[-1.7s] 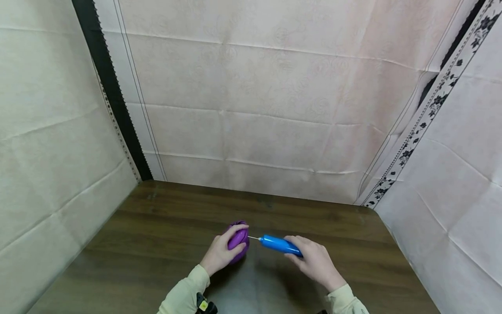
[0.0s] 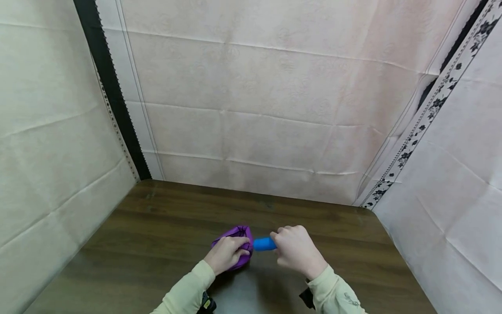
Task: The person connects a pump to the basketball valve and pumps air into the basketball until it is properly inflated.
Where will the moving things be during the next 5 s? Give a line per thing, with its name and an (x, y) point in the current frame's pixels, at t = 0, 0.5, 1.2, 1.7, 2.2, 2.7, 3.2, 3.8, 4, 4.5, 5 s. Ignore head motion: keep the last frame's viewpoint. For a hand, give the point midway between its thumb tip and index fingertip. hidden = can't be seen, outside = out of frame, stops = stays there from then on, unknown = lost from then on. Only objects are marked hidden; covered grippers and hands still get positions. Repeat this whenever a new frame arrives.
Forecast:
purple deflated basketball: (235, 246) (235, 247) (236, 249) (236, 251) (237, 251) (230, 247) (221, 243) (219, 248) stops
blue hand pump: (274, 243) (271, 245) (269, 246) (258, 247) (263, 250) (270, 251) (262, 257) (267, 260) (267, 259) (267, 257) (263, 252)
left hand: (249, 249) (250, 249) (249, 251) (248, 245) (250, 246) (251, 251) (240, 248) (262, 254) (266, 257) (270, 257) (267, 253)
right hand: (277, 247) (274, 251) (269, 251) (264, 253) (266, 253) (266, 251) (260, 259) (260, 260) (262, 259) (286, 252) (314, 251)

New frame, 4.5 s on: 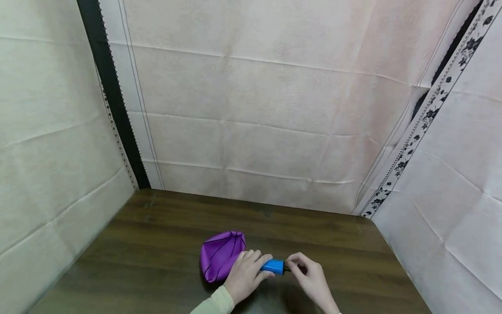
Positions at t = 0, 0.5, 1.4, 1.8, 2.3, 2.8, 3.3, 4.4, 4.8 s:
blue hand pump: (267, 265) (264, 260) (261, 256) (261, 257) (260, 259) stops
left hand: (270, 265) (268, 262) (264, 257) (265, 259) (265, 259) (261, 257) (265, 260) stops
right hand: (287, 261) (315, 258) (302, 256) (302, 260) (282, 259) (315, 258) (293, 260) (305, 261) (284, 264)

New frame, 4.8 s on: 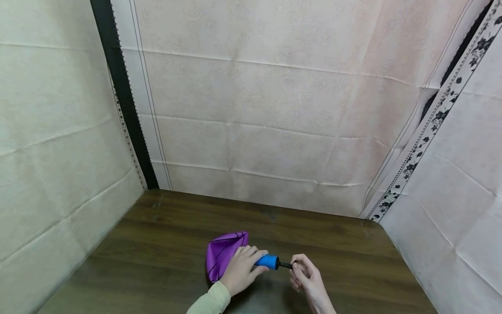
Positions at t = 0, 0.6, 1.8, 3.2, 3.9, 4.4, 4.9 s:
right hand: (290, 265) (290, 265) (280, 267) (282, 268) (313, 265) (285, 268) (282, 268)

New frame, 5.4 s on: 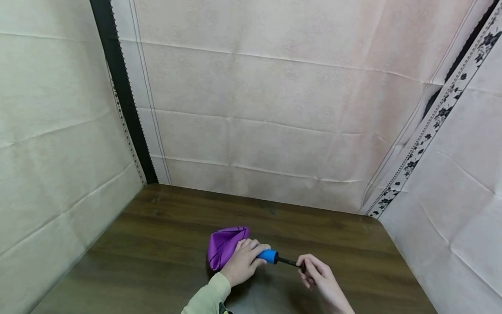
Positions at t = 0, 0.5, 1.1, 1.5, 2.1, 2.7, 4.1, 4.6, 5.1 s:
blue hand pump: (264, 255) (260, 253) (265, 260) (261, 260) (264, 262) (266, 266) (265, 263) (259, 260) (260, 259)
left hand: (268, 255) (264, 254) (269, 261) (266, 259) (269, 262) (270, 266) (269, 263) (264, 260) (265, 260)
right hand: (299, 262) (310, 267) (283, 267) (294, 269) (296, 271) (280, 274) (282, 269) (295, 271) (303, 273)

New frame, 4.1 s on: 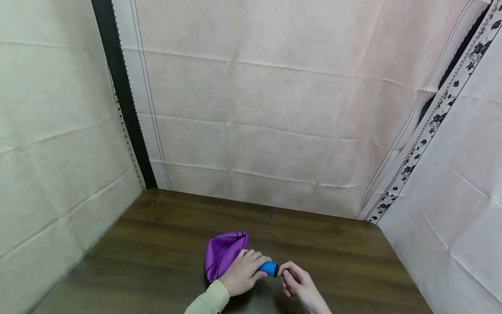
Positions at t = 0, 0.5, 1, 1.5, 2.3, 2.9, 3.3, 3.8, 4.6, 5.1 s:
right hand: (280, 273) (294, 276) (301, 277) (277, 279) (310, 277) (291, 279) (278, 286) (304, 292) (281, 279) (285, 279)

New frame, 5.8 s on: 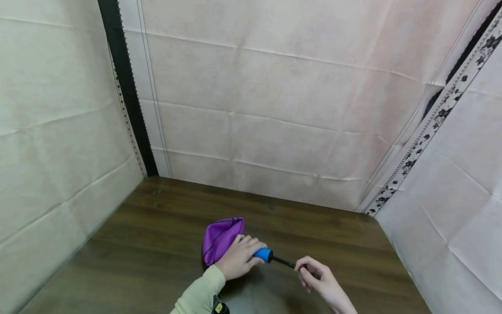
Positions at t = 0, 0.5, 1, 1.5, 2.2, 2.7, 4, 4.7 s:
left hand: (265, 255) (270, 264) (271, 264) (262, 250) (267, 258) (260, 252) (265, 258) (257, 251)
right hand: (296, 270) (276, 270) (276, 271) (297, 260) (276, 264) (295, 263) (275, 265) (300, 261)

